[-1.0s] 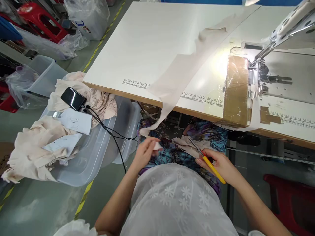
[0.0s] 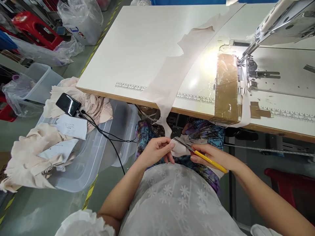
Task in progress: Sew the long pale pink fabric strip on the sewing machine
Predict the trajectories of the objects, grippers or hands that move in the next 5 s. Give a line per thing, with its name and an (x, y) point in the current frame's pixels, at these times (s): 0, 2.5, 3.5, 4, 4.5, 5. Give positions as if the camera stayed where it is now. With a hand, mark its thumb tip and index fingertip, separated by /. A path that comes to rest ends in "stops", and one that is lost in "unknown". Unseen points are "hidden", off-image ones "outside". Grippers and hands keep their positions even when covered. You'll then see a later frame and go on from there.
scissors with yellow and red handles: (198, 153) (283, 195) (194, 159) (192, 157) (195, 158) (208, 152)
long pale pink fabric strip: (175, 75) (183, 77) (185, 82) (184, 82) (186, 79) (205, 89)
left hand: (179, 143)/(175, 150) (168, 140)/(165, 141) (173, 147)/(172, 153) (171, 145)/(170, 152) (167, 133)/(165, 128) (188, 152)/(186, 156)
right hand: (187, 159)/(198, 159) (249, 182)/(253, 184) (182, 161)/(199, 161) (181, 157)/(197, 160) (183, 157)/(200, 160) (191, 148)/(199, 147)

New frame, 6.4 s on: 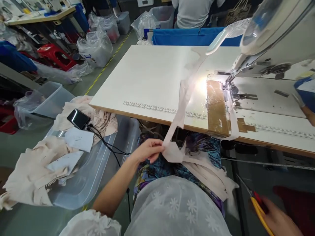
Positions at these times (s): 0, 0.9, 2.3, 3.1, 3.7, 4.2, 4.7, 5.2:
scissors with yellow and red handles: (256, 203) (195, 167) (206, 177) (209, 172) (189, 156) (202, 151) (205, 170) (199, 169)
long pale pink fabric strip: (184, 98) (184, 102) (188, 99) (158, 95) (159, 94) (157, 95) stops
left hand: (168, 148)/(164, 151) (175, 154)/(173, 160) (172, 134)/(173, 137) (174, 147)/(172, 151) (182, 150)/(179, 154) (183, 156)/(177, 152) (181, 155)/(177, 157) (180, 154)/(177, 161)
right hand: (245, 197)/(253, 203) (183, 170)/(198, 170) (193, 175)/(210, 179) (195, 171)/(209, 175) (178, 155)/(185, 155) (194, 146)/(199, 147) (195, 172)/(205, 177) (188, 171)/(202, 172)

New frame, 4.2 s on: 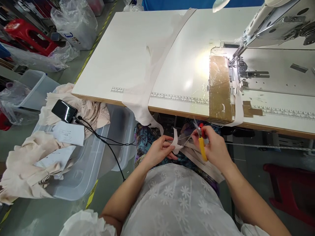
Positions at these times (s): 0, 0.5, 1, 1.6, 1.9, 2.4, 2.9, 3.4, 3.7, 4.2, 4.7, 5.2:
scissors with yellow and red handles: (201, 140) (203, 159) (197, 158) (195, 158) (193, 158) (196, 150) (218, 142) (197, 158) (227, 152) (202, 168) (199, 166) (196, 164)
left hand: (180, 146)/(174, 142) (178, 145)/(174, 147) (177, 145)/(174, 151) (178, 146)/(174, 151) (180, 148)/(174, 152) (182, 148)/(178, 145) (183, 147)/(180, 144) (185, 152)/(180, 152) (169, 145)/(166, 147) (170, 149)/(170, 150) (169, 149)/(172, 151) (172, 151)/(174, 156)
right hand: (192, 135)/(197, 136) (193, 162)/(203, 166) (186, 161)/(200, 160) (185, 159)/(200, 162) (183, 159)/(198, 160) (183, 152)/(187, 150) (202, 139)/(205, 143) (183, 155)/(186, 154) (211, 146)/(215, 148) (189, 169)/(199, 173) (187, 169)/(201, 170) (184, 165)/(198, 166)

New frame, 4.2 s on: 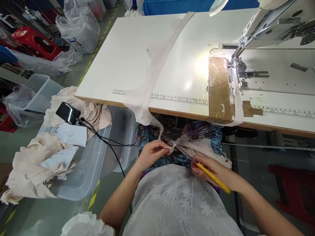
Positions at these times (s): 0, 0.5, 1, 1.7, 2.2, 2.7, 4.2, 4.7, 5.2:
scissors with yellow and red handles: (203, 168) (199, 166) (196, 164) (194, 154) (313, 165) (269, 202) (179, 155) (192, 163) (206, 161)
long pale pink fabric strip: (149, 80) (149, 80) (149, 80) (148, 81) (144, 109) (155, 87) (163, 92) (166, 88) (162, 73)
left hand: (171, 149)/(171, 150) (169, 149)/(173, 151) (173, 151)/(174, 156) (174, 139)/(174, 136) (142, 86)/(142, 88) (163, 144)/(161, 147) (159, 152)/(160, 157) (163, 141)/(168, 138) (154, 147)/(155, 150)
right hand: (190, 168)/(199, 173) (188, 168)/(202, 170) (184, 165)/(198, 166) (183, 149)/(189, 154) (307, 155)/(281, 161) (242, 191)/(246, 195) (173, 156)/(182, 156) (181, 162)/(196, 164) (192, 162)/(205, 168)

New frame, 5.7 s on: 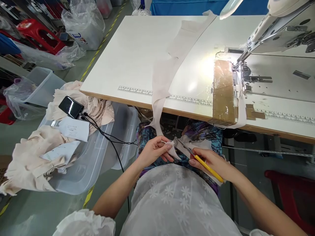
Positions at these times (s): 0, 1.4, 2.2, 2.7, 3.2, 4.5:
scissors with yellow and red handles: (200, 160) (194, 155) (202, 153) (227, 168) (252, 183) (187, 155)
long pale pink fabric strip: (166, 77) (165, 78) (166, 70) (158, 98) (174, 87) (178, 87)
left hand: (175, 145)/(171, 145) (175, 141)/(173, 148) (186, 125)/(183, 126) (174, 65)/(174, 70) (170, 140)/(167, 144) (170, 145)/(168, 151)
right hand: (186, 159)/(197, 163) (182, 155)/(199, 157) (188, 149)/(196, 155) unknown

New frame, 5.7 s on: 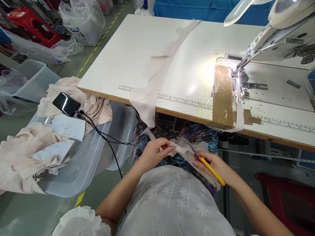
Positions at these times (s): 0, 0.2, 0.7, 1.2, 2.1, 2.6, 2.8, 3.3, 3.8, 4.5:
scissors with yellow and red handles: (203, 161) (200, 158) (196, 156) (195, 156) (210, 154) (206, 158) (204, 160) (200, 164) (190, 157) (187, 154)
long pale pink fabric strip: (155, 79) (155, 80) (154, 82) (154, 82) (155, 84) (149, 108) (168, 91) (182, 91) (181, 91) (184, 86)
left hand: (175, 147)/(174, 149) (179, 145)/(176, 150) (179, 141)/(174, 150) (179, 143)/(175, 151) (172, 113)/(169, 109) (152, 89)/(151, 90) (161, 117)/(156, 120) (172, 146)/(169, 149) (172, 146)/(168, 151) (170, 143)/(167, 148)
right hand: (190, 162)/(202, 165) (189, 162)/(201, 164) (185, 160)/(199, 159) (185, 158)/(199, 159) (194, 149)/(201, 152) unknown

